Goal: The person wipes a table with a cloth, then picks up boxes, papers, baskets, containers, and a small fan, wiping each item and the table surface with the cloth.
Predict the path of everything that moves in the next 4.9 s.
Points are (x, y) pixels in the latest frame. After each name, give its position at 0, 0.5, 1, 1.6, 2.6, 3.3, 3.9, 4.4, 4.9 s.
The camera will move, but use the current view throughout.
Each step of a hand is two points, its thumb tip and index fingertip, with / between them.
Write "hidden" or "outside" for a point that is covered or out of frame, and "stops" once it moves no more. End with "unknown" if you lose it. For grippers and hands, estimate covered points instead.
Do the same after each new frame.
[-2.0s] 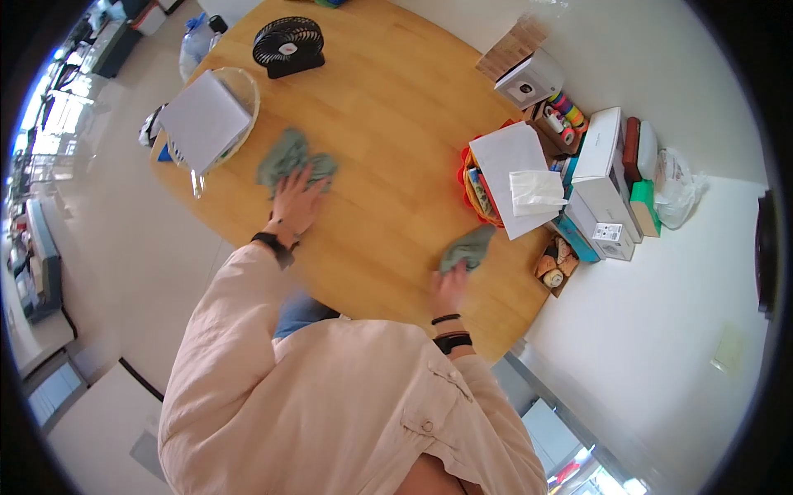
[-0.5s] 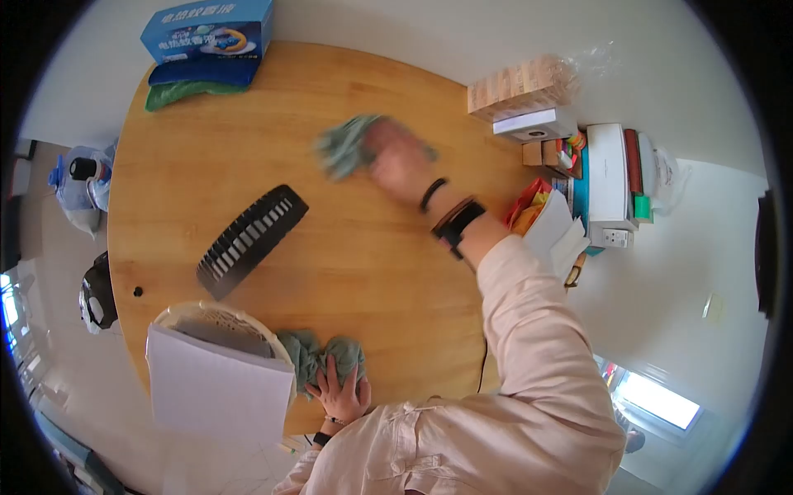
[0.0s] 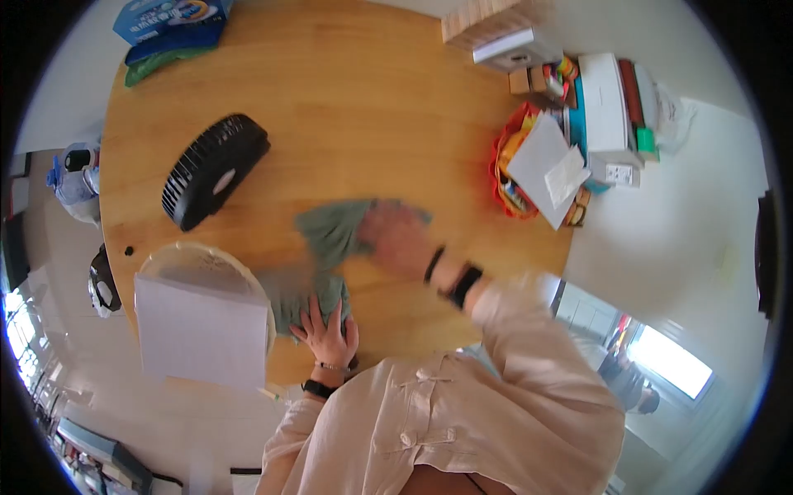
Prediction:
green cloth: (347, 228) (383, 298) (419, 298) (476, 322) (473, 290) (474, 336) (437, 357) (479, 331) (507, 311)
green cloth: (327, 297) (326, 294) (336, 301) (361, 287) (414, 283) stops
dark brown cloth: (352, 361) (355, 359) (363, 359) hidden (384, 348) stops
stack of white papers: (202, 332) (202, 332) (202, 332) (202, 332) (202, 332) (202, 347) (360, 393) (486, 346) (468, 340)
left hand: (348, 322)/(339, 302) (345, 315)/(335, 297) (347, 316)/(337, 298) (377, 296)/(363, 283) (248, 411)/(242, 404) (193, 373)/(178, 355) (334, 430)/(310, 403) (455, 392)/(462, 359) (438, 339)/(441, 334)
right hand: (375, 235)/(366, 209) (408, 325)/(399, 305) (426, 310)/(423, 292) (472, 343)/(472, 328) (463, 312)/(469, 296) (496, 325)/(479, 317) (445, 371)/(442, 365) (525, 368)/(523, 348) (504, 352)/(511, 348)

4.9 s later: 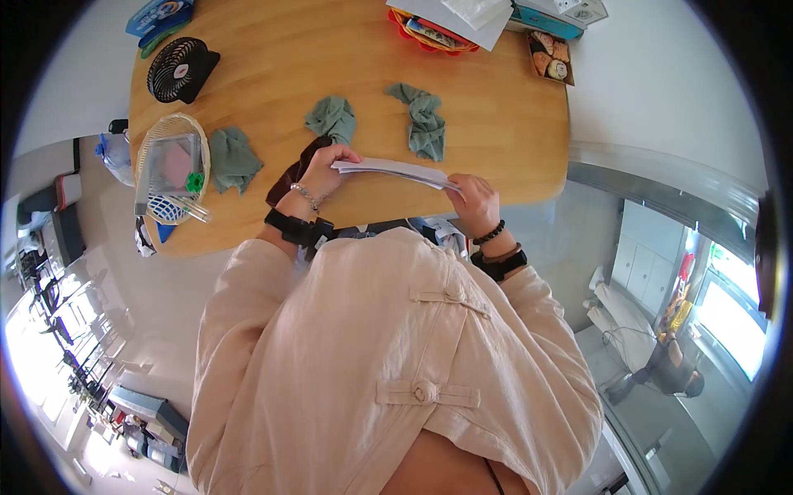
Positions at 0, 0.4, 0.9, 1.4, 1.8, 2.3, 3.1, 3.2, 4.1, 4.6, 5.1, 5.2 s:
stack of white papers: (396, 172) (404, 180) (418, 113) (441, 126) (433, 123) (438, 125) (392, 171) (393, 177) (412, 133) (431, 90) outside outside
left hand: (357, 170)/(356, 161) (362, 169)/(364, 157) (407, 141)/(409, 129) (415, 150)/(411, 139) (406, 145)/(401, 126) (397, 131)/(395, 107) (366, 188)/(362, 172) (367, 191)/(362, 176) (378, 186)/(386, 167) (397, 143)/(399, 124) outside outside
right hand: (450, 189)/(455, 178) (442, 197)/(443, 169) (461, 156)/(450, 137) (476, 134)/(459, 125) (479, 130)/(462, 121) (495, 133)/(480, 126) (422, 189)/(417, 169) (421, 193)/(416, 171) (439, 155)/(435, 142) (471, 149)/(453, 142) (608, 19)/(598, 7) outside

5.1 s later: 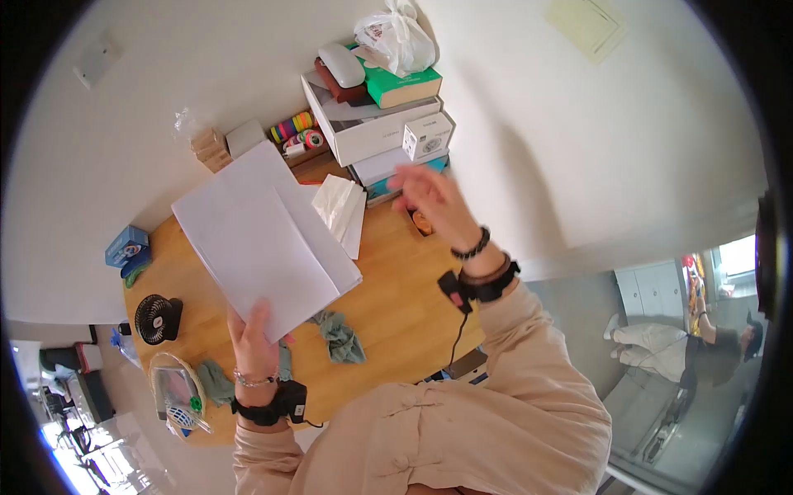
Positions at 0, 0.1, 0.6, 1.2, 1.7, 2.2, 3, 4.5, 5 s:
stack of white papers: (265, 239) (269, 218) (288, 123) (328, 65) (390, 53) (382, 59) (378, 75) stops
white plastic bag: (396, 40) (396, 40) (390, 27) outside outside (387, 31) (387, 45) stops
cream plastic basket: (177, 391) (177, 391) (177, 391) (177, 391) (177, 391) (177, 391) (177, 391) (263, 380) (270, 344)
clear square container with pink contents: (177, 387) (177, 387) (177, 387) (177, 387) (177, 387) (177, 387) (177, 387) (276, 366) (341, 328)
left hand: (259, 299)/(258, 284) (260, 276)/(257, 261) (280, 155)/(277, 149) (325, 78)/(319, 77) (386, 61)/(380, 67) (389, 75)/(370, 72) (249, 357)/(250, 352) (245, 411)/(242, 397) (257, 379)/(258, 375)
right hand: (403, 188)/(395, 172) (414, 127)/(411, 110) (396, 52)/(416, 23) outside outside (401, 34)/(407, 10) (437, 248)/(435, 233) (278, 379)/(283, 362) (360, 338)/(365, 327)

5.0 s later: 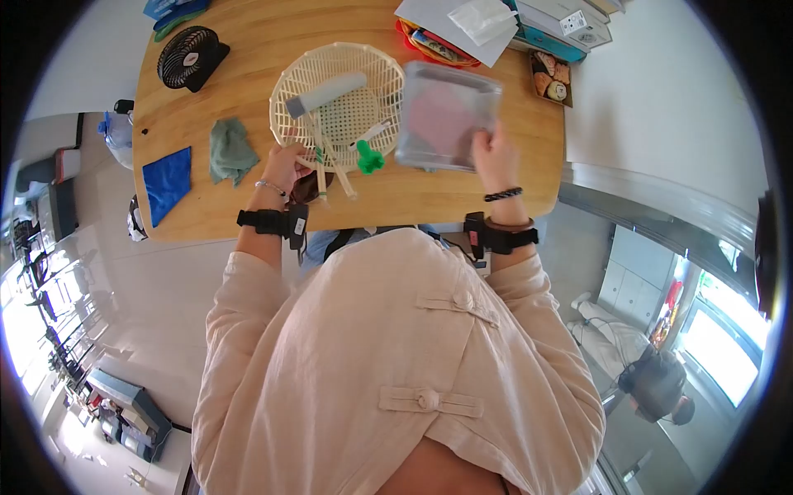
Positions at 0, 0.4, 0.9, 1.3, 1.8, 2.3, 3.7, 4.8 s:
green cloth: (426, 125) (426, 125) (426, 125) (426, 125) (426, 125) (426, 125) (415, 131) (364, 62)
cream plastic basket: (339, 108) (338, 104) (338, 104) (341, 105) (352, 111) (352, 115) (338, 90) (356, 93)
clear square container with pink contents: (449, 118) (521, 148) stops
white tube with gray cap: (327, 93) (327, 93) (324, 88) (211, 138) (241, 156) stops
wrapped chopsticks: (326, 155) (326, 155) (326, 155) (326, 155) (326, 155) (333, 84) hidden (264, 166)
white pen-shaped tool: (373, 132) (373, 132) (373, 132) (367, 128) (375, 106) (381, 89) (438, 108) (466, 106)
left hand: (301, 144)/(303, 142) (285, 136)/(267, 134) (320, 112)/(309, 96) (232, 144)/(215, 149) (302, 142)/(303, 132) (321, 140)/(327, 122) (290, 144)/(266, 102) (311, 165)/(308, 141)
right hand: (481, 131)/(486, 125) (540, 160)/(544, 155) (546, 150)/(561, 141) (392, 129)/(382, 119) (370, 125)/(370, 122) (385, 88)/(388, 85) (444, 87)/(431, 88) (361, 82)/(375, 55)

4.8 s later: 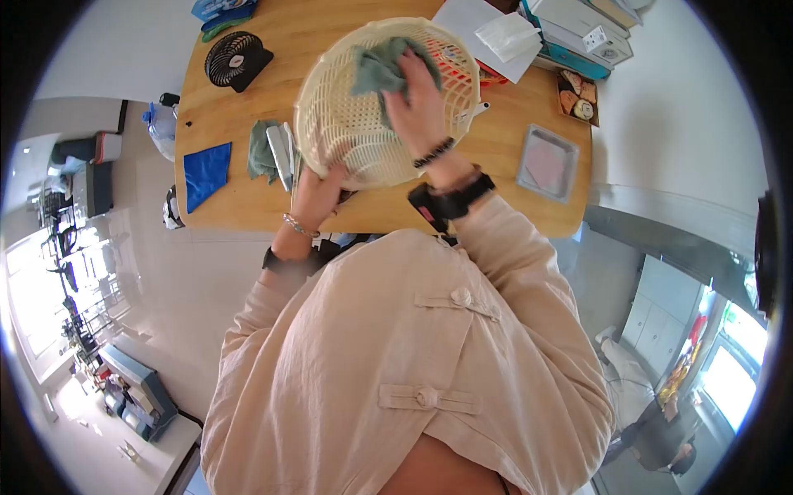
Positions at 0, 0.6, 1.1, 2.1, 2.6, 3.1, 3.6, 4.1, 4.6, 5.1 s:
green cloth: (387, 69) (373, 86) (418, 96) (419, 110) (438, 93) (448, 97) (461, 102) (310, 74) outside (440, 47)
cream plastic basket: (387, 103) (385, 93) (347, 72) (400, 114) (390, 91) (405, 91) (306, 56) (335, 53) (349, 91) (331, 80)
left hand: (339, 163)/(338, 142) (331, 156)/(331, 128) (289, 123)/(288, 91) (333, 126)/(321, 94) (320, 118)/(304, 78) (319, 112)/(283, 84) (249, 69)/(271, 54) (311, 88)/(331, 82) (303, 113)/(324, 118) (260, 89)/(298, 93)
right hand: (386, 88)/(398, 65) (377, 120)/(366, 95) (434, 126)/(420, 116) (411, 104)/(416, 94) (429, 124)/(425, 110) (511, 93)/(483, 78) (491, 99)/(467, 85) (337, 89)/(328, 39) (437, 3)/(416, 0) (442, 36)/(412, 38)

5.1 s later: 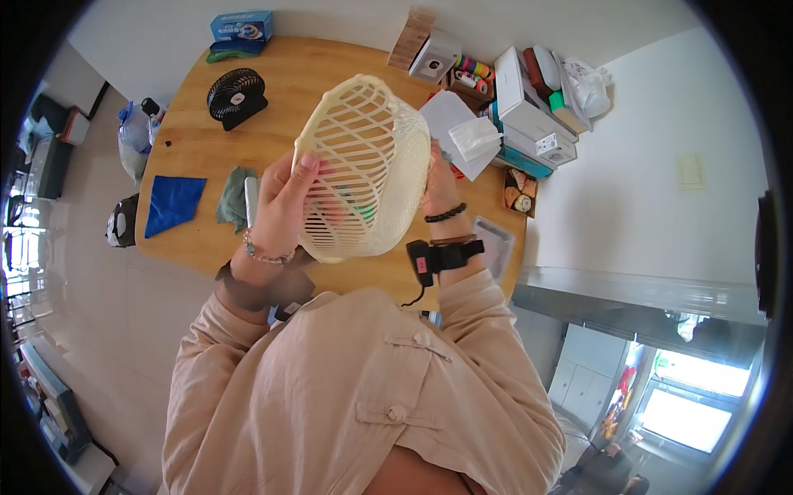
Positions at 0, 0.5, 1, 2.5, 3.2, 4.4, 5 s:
green cloth: (437, 155) (381, 205) (442, 170) (409, 282) stops
cream plastic basket: (363, 168) (362, 119) (377, 144) (349, 57) stops
white paper sheet with tissue pack: (462, 134) (462, 134) (462, 134) (462, 134) (417, 130) (344, 53) (346, 56)
left hand: (315, 159)/(338, 172) (342, 161)/(344, 163) (371, 190)/(354, 197) (411, 120)/(406, 115) (360, 127)/(361, 122) (318, 54)/(314, 43) (367, 64)/(363, 61)
right hand: (436, 142)/(410, 136) (403, 171)/(381, 164) (410, 165)/(395, 153) (423, 262)/(413, 271) (422, 261)/(413, 264) (423, 267)/(416, 273) (422, 267)/(413, 272)

